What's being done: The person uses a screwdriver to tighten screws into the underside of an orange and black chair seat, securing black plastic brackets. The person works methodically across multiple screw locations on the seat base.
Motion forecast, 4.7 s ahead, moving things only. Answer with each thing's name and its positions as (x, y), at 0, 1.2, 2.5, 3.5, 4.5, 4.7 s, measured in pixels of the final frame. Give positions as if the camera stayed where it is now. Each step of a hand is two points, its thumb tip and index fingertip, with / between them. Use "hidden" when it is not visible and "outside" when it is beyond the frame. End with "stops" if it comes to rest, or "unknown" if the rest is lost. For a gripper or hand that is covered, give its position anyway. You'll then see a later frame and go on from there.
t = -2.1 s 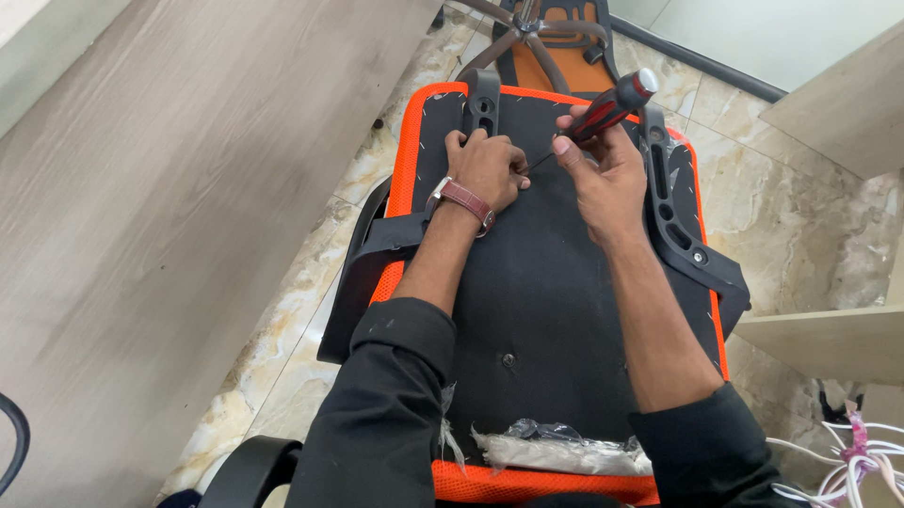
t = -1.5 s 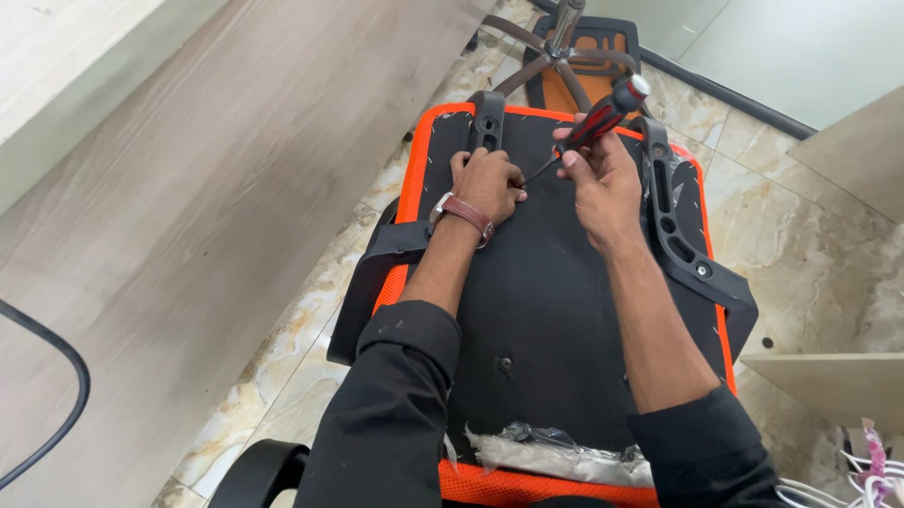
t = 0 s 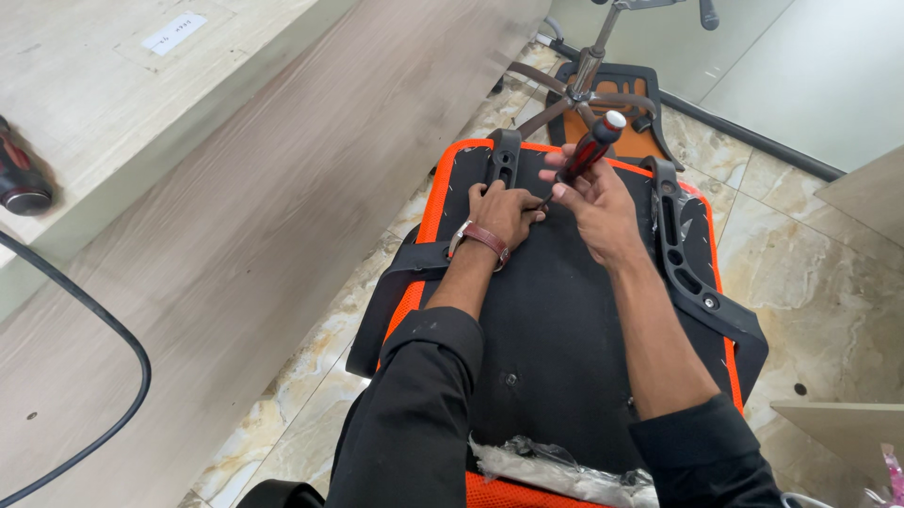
red and black screwdriver: (589, 151) (586, 153) (573, 151) (272, 90) (262, 109) (263, 112)
left hand: (541, 214)/(542, 211) (545, 216)/(538, 211) (529, 220)/(534, 205) (158, 44)/(162, 28) outside outside
right hand: (549, 186)/(565, 154) (559, 186)/(560, 154) (547, 177)/(556, 152) (283, 127)/(283, 83) (271, 139)/(269, 102) (273, 141)/(271, 104)

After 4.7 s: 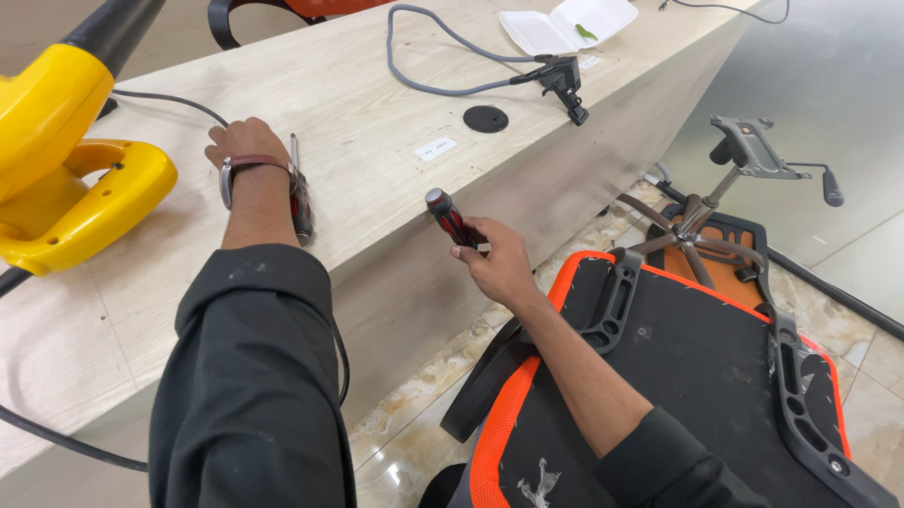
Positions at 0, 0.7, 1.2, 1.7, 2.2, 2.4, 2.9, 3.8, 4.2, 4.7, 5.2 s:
red and black screwdriver: (453, 224) (468, 225) (495, 223) (598, 250) (702, 306) (738, 334) (767, 373) (770, 335) (769, 315) (851, 351) (885, 369)
orange and black chair seat: (664, 398) (664, 398) (664, 398) (664, 398) (684, 468) (691, 470) (701, 494) (671, 462) stops
small dark screw: hidden hidden (377, 91) (572, 230) (564, 307) (557, 318) (582, 338) hidden hidden hidden hidden
left hand: (266, 142)/(259, 143) (273, 148)/(255, 140) (376, 105)/(366, 84) (553, 231)/(568, 224) (551, 306)/(554, 296) (547, 318)/(540, 311) (564, 330)/(567, 322) (656, 338)/(659, 340) (661, 345)/(661, 348) (755, 399)/(758, 392) (781, 408)/(783, 407)
right hand: (454, 248)/(460, 220) (469, 252)/(473, 224) (490, 248)/(497, 219) (589, 278)/(599, 254) (665, 319)/(679, 303) (701, 342)/(718, 323) (716, 376)/(739, 356) (731, 344)/(751, 327) (732, 324)/(747, 307) (807, 352)/(827, 343) (840, 370)/(860, 361)

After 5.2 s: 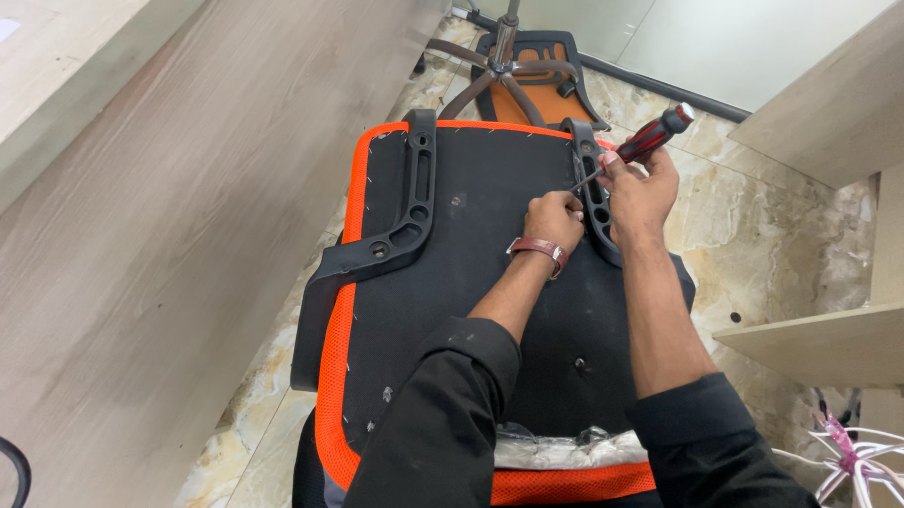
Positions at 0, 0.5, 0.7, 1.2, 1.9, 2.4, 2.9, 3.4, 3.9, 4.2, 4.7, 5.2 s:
red and black screwdriver: (644, 141) (545, 134) (512, 131) (494, 131) (488, 133) (490, 135) (489, 135) (493, 135) (488, 139) (488, 137) (484, 140) (492, 134)
small dark screw: hidden (479, 205) (450, 201) hidden hidden hidden hidden hidden hidden hidden hidden hidden
left hand: (578, 213)/(581, 211) (448, 208)/(455, 191) (446, 212)/(454, 201) (446, 210)/(452, 198) (454, 214)/(456, 205) (451, 208)/(453, 199) stops
right hand: (612, 156)/(626, 140) (516, 156)/(527, 138) (482, 157)/(494, 136) (457, 156)/(481, 137) (447, 160)/(482, 142) (451, 158)/(481, 135) (455, 163)/(483, 142) (447, 159)/(487, 143) (443, 162)/(485, 145) (443, 161)/(485, 146) (440, 165)/(481, 140) (459, 170)/(482, 151)

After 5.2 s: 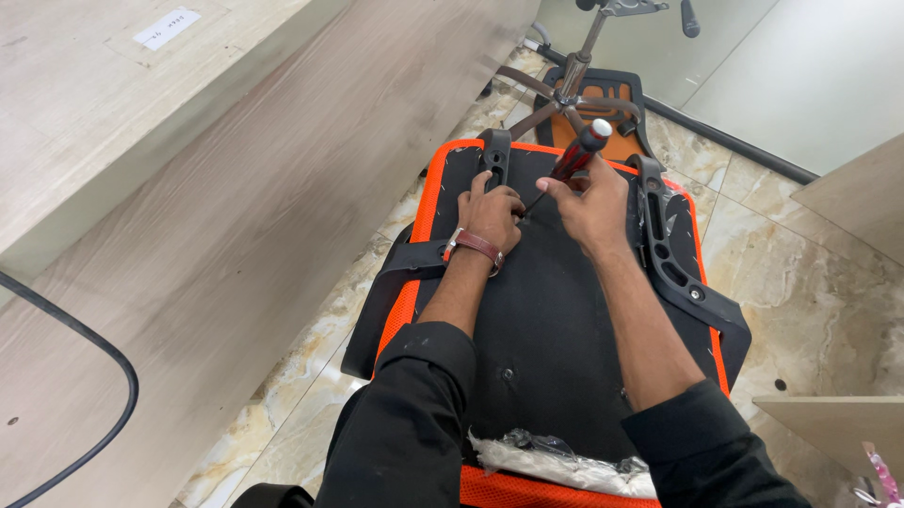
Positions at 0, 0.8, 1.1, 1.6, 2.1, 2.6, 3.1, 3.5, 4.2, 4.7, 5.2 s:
left hand: (512, 221)/(523, 213) (525, 217)/(523, 213) (526, 215)/(524, 210) (531, 215)/(528, 208) (528, 216)/(526, 204) (528, 216)/(527, 204) (527, 218)/(528, 203) (528, 218)/(524, 211) (540, 220)/(528, 215) (533, 214)/(531, 212) (531, 215)/(531, 211)
right hand: (539, 184)/(562, 170) (537, 166)/(545, 161) (540, 170)/(542, 162) (549, 137)/(560, 151) (529, 179)/(547, 157) (542, 181)/(549, 156) (544, 178)/(565, 152) (547, 175)/(566, 157) (553, 179)/(562, 153) (553, 177)/(565, 149) (558, 185)/(564, 161)

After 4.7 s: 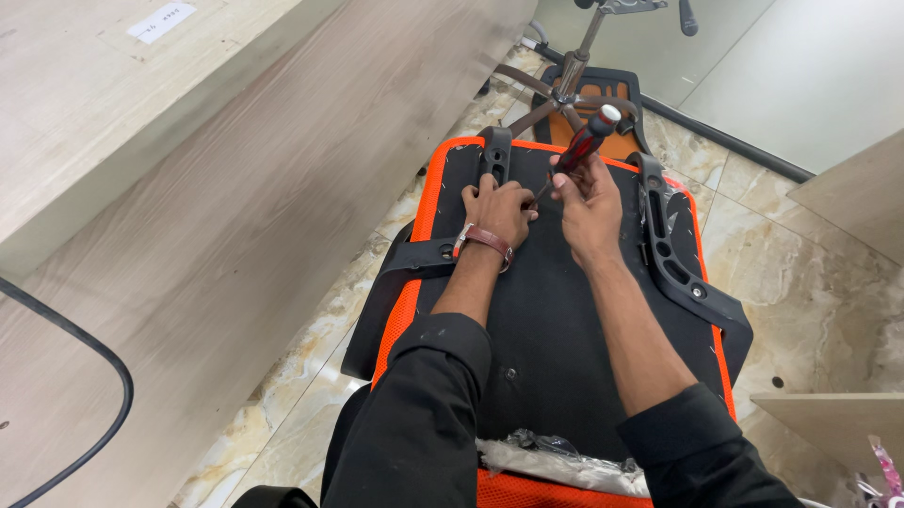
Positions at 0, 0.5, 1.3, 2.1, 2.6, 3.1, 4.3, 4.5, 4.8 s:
red and black screwdriver: (583, 144) (592, 155) (598, 172) (595, 166) (601, 165) (601, 165) (585, 161) (579, 160) (586, 164)
right hand: (554, 177)/(566, 148) (559, 184)/(565, 160) (557, 187)/(575, 176) (561, 196)/(576, 162) (571, 186)/(594, 151) (569, 191)/(590, 155) (543, 182)/(566, 169) (542, 183)/(556, 152) (537, 178)/(556, 158)

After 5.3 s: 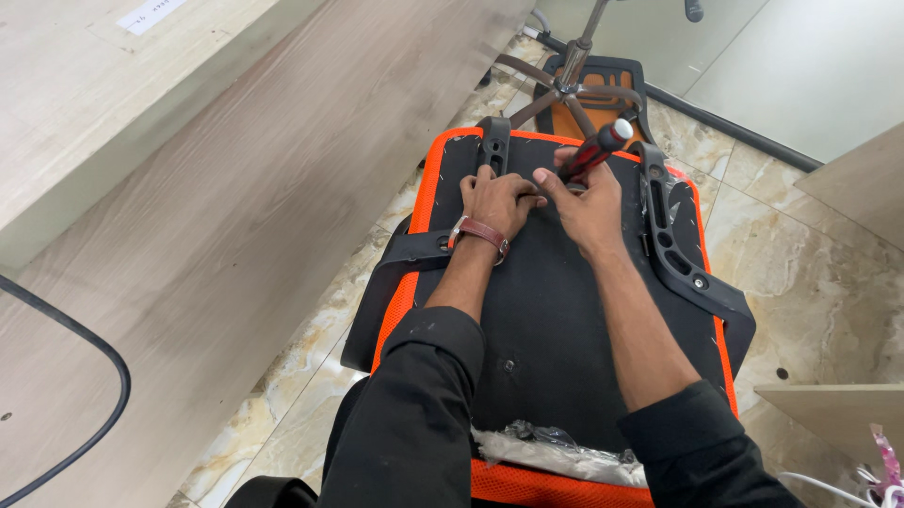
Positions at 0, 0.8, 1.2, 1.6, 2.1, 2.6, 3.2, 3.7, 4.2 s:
red and black screwdriver: (588, 155) (568, 139) (564, 142) (565, 141) (563, 141) (576, 144) (676, 174) (775, 221) (760, 211)
small dark screw: hidden hidden hidden hidden hidden hidden (581, 213) (647, 247) (641, 263)
left hand: (544, 201)/(537, 196) (542, 203)/(537, 194) (535, 198)/(535, 199) (532, 199)/(530, 197) (527, 202)/(531, 197) (512, 211)/(532, 190) (511, 224)/(530, 209) (618, 241)/(627, 219) (639, 257)/(646, 249)
right hand: (537, 173)/(560, 154) (545, 173)/(555, 153) (546, 174)/(560, 132) (538, 174)/(548, 148) (538, 170)/(548, 145) (544, 170)/(560, 147) (635, 186)/(659, 167) (731, 218)/(739, 222) (725, 216)/(727, 217)

